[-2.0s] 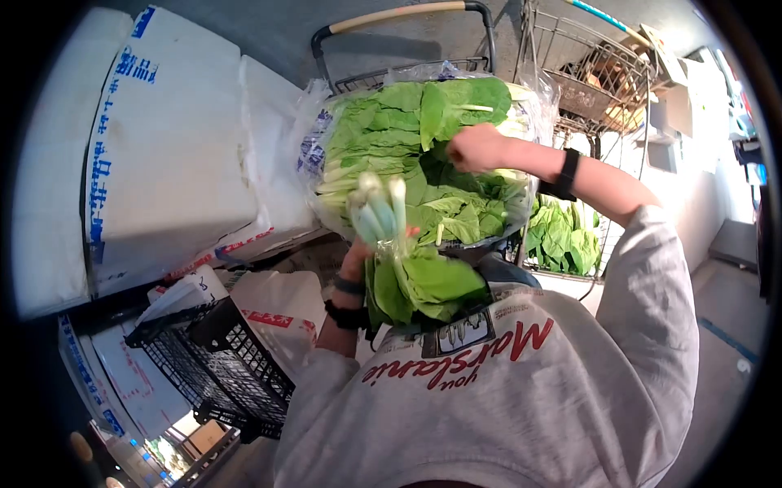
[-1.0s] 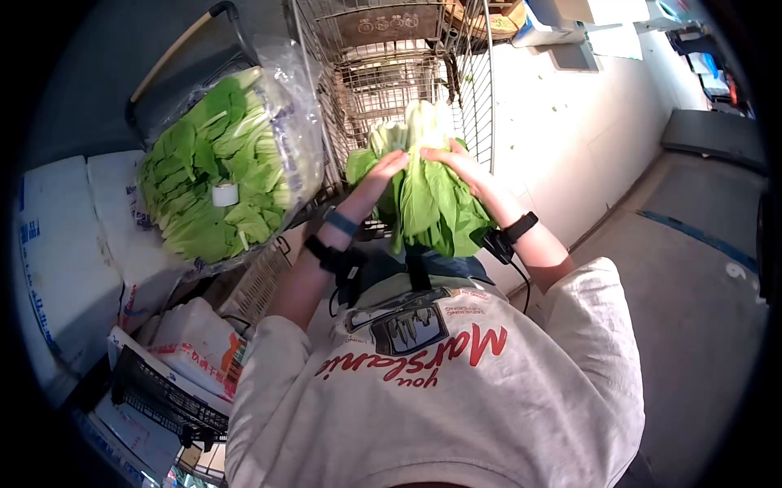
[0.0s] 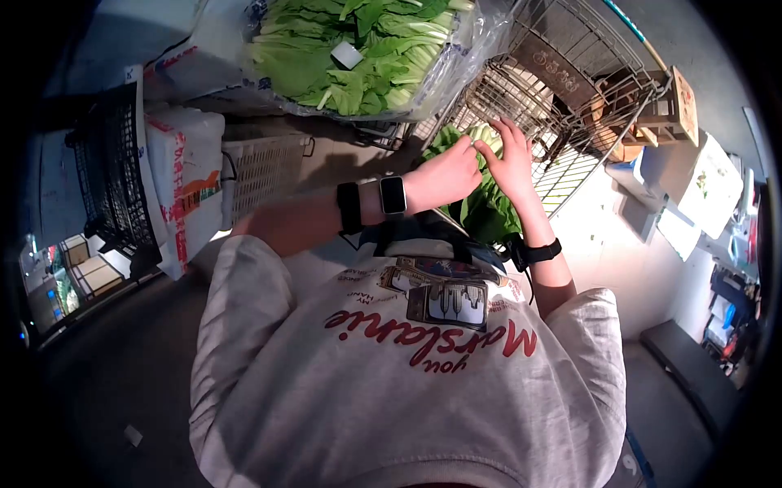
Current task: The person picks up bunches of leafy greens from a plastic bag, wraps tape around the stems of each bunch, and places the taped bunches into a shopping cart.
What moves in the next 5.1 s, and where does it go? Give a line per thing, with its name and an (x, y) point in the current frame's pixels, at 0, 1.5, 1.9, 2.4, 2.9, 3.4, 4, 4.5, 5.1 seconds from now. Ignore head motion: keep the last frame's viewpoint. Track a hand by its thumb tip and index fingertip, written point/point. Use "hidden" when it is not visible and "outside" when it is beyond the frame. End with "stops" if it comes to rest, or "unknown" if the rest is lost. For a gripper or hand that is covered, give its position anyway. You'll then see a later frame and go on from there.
bunch of pale-stemmed leafy greens: hidden (266, 58) (260, 70) (250, 54) (184, 52) (226, 83) (219, 110) (225, 107) (224, 103)
left hand: (461, 176)/(464, 168) (242, 63)/(239, 53) (244, 64)/(240, 54) (237, 51)/(240, 46) (164, 53)/(175, 41) (197, 57)/(213, 47) (203, 87)/(208, 82) (210, 82)/(213, 77) (211, 76)/(217, 71)
right hand: (478, 141)/(494, 119) (247, 56)/(250, 40) (240, 51)/(247, 39) (235, 30)/(239, 17) outside (208, 55)/(215, 48) (244, 50)/(250, 38) (247, 55)/(249, 41) (236, 38)/(232, 26)

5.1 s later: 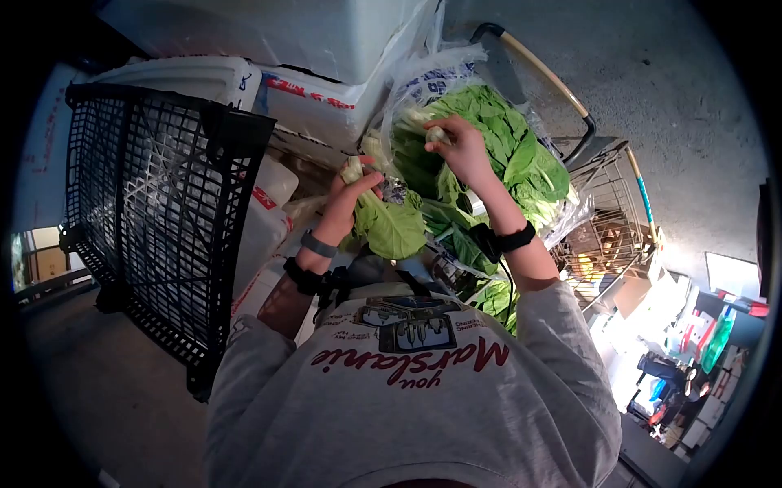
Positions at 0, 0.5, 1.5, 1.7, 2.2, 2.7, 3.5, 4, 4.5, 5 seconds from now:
bunch of pale-stemmed leafy greens: (380, 215) (387, 210) (415, 209) (418, 205) (426, 206) (438, 203) (453, 209) (493, 232) (480, 286) (465, 315)
left hand: (378, 172)/(373, 158) (387, 166)/(381, 150) (424, 161)/(417, 146) (430, 166)/(429, 150) (439, 159)/(440, 139) (447, 163)/(436, 121) (460, 133)/(463, 133) (507, 196)/(505, 182) (477, 242)/(482, 225) (453, 277)/(454, 254)
right hand: (428, 143)/(429, 123) (502, 135)/(503, 106) (633, 182)/(637, 153) (590, 169)/(602, 142) (595, 179)/(590, 137) (432, 144)/(433, 112) (441, 188)/(463, 150) (569, 194)/(578, 181) (574, 201)/(583, 187) (602, 193)/(602, 178)

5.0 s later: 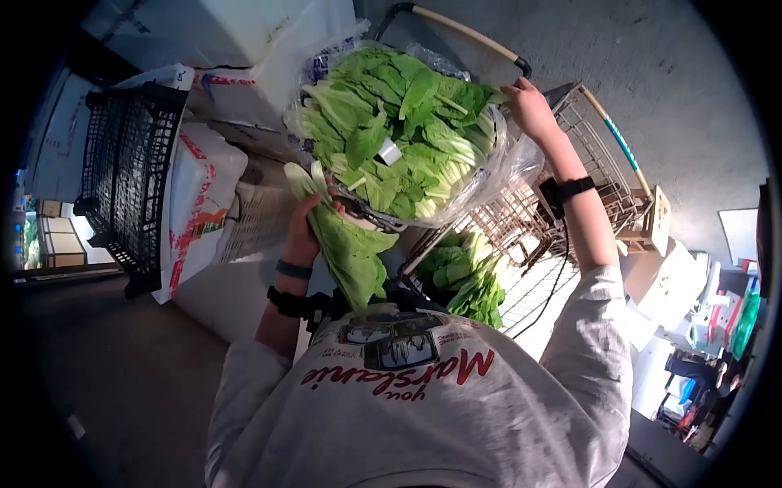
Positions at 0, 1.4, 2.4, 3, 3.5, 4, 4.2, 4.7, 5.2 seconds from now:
bunch of pale-stemmed leafy greens: (342, 238) (309, 155) (324, 84) (310, 82) (306, 85) (308, 85) (306, 93) (314, 111) (292, 119)
left hand: (317, 191)/(328, 177) (309, 123)/(311, 104) (314, 48)/(321, 49) (307, 47)/(317, 48) (306, 54)/(318, 51) (310, 46)/(323, 42) (307, 53)/(321, 51) (311, 72)/(325, 73) (287, 91)/(299, 84)
right hand: (508, 101)/(503, 85) (297, 103)/(309, 85) (335, 62)/(349, 43) (334, 46)/(344, 34) outside outside (345, 5)/(347, 8) outside (292, 71)/(295, 61)

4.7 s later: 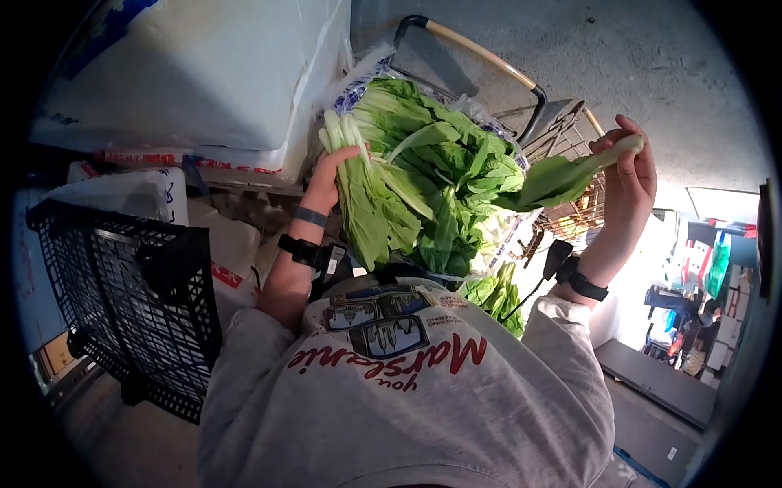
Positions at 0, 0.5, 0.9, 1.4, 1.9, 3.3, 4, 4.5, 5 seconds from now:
bunch of pale-stemmed leafy greens: (369, 198) (359, 224) (343, 237) (336, 247) (354, 247) (347, 246) (354, 228) (342, 238) (343, 237)
left hand: (356, 146)/(365, 140) (339, 184)/(343, 164) (322, 209)/(312, 190) (308, 216)/(314, 182) (333, 212)/(332, 181) (331, 217)/(326, 172) (315, 191)/(321, 176) (307, 209)/(325, 194) (306, 206)/(327, 196)
right hand: (626, 145)/(618, 114) (345, 158)/(339, 138) (339, 165)/(331, 146) (422, 157)/(418, 134) (331, 184)/(326, 155) (377, 196)/(377, 178) (357, 161)/(354, 148) (357, 153)/(351, 137) (378, 159)/(363, 144)

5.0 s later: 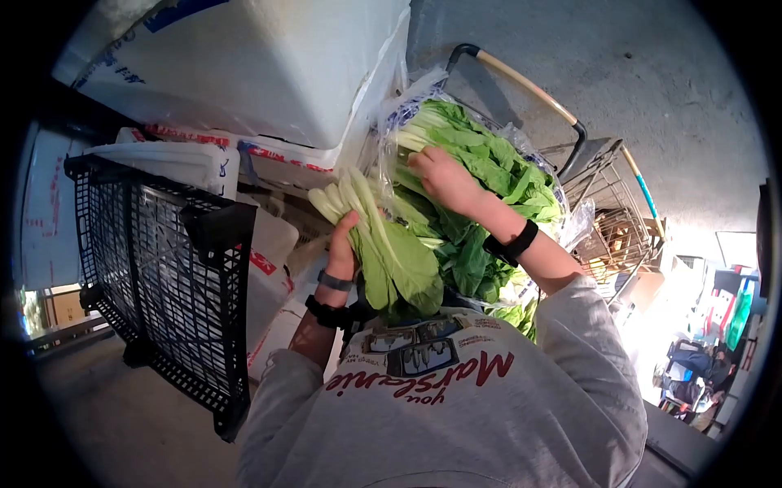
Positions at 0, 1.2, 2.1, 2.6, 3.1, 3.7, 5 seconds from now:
bunch of pale-stemmed leafy greens: (382, 244) (389, 238) (390, 233) (388, 236) (382, 243) (390, 309) (449, 353)
left hand: (352, 208)/(373, 202) (364, 201)/(378, 193) (364, 198)/(380, 191) (363, 204)/(372, 192) (351, 214)/(369, 204) (375, 280)/(372, 236) (436, 327)/(448, 318)
right hand: (426, 174)/(413, 157) (409, 144)/(407, 116) (559, 174)/(560, 133) (440, 159)/(425, 141) (433, 151)/(417, 120) (398, 258)/(406, 201) (465, 317)/(452, 288)

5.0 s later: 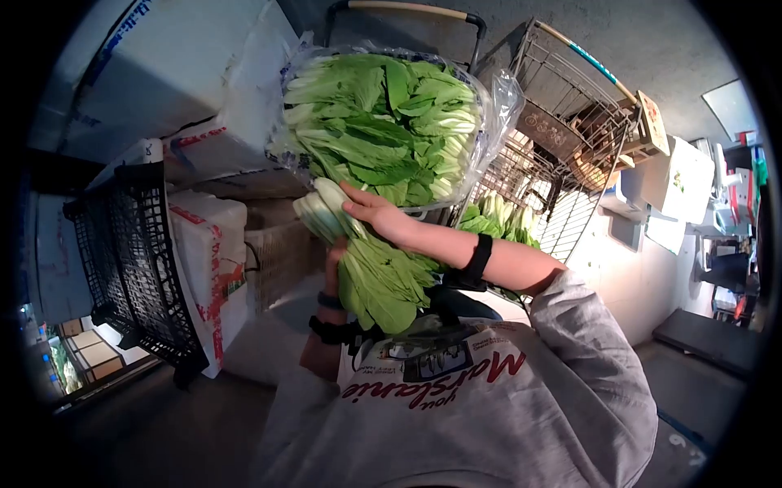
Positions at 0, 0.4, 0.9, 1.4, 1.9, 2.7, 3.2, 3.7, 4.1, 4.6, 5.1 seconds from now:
white tape roll: hidden hidden (375, 135) (380, 136) (347, 176) (409, 150) (370, 130) (412, 169) (417, 172) (410, 165) (413, 171)
bunch of pale-stemmed leafy greens: (365, 259) (357, 265) (285, 245) (279, 231) (295, 236) (342, 245) (329, 227) (335, 237) stops
left hand: (345, 233)/(363, 224) (306, 251)/(333, 227) (248, 234)/(285, 217) (252, 211)/(281, 200) (270, 215)/(303, 194) (313, 217)/(341, 209) (294, 200)/(322, 176) (301, 214)/(333, 205) (298, 210)/(331, 201) (301, 208)/(331, 200) (305, 209)/(331, 201)
right hand: (344, 199)/(339, 183) (376, 187)/(351, 182) (373, 108)/(348, 98) (392, 146)/(392, 140) (363, 182)/(364, 175) (413, 139)/(406, 140) (378, 160)/(370, 124) (408, 155)/(400, 152) (412, 169)/(407, 159) (413, 145)/(413, 146) (409, 158)/(407, 157)

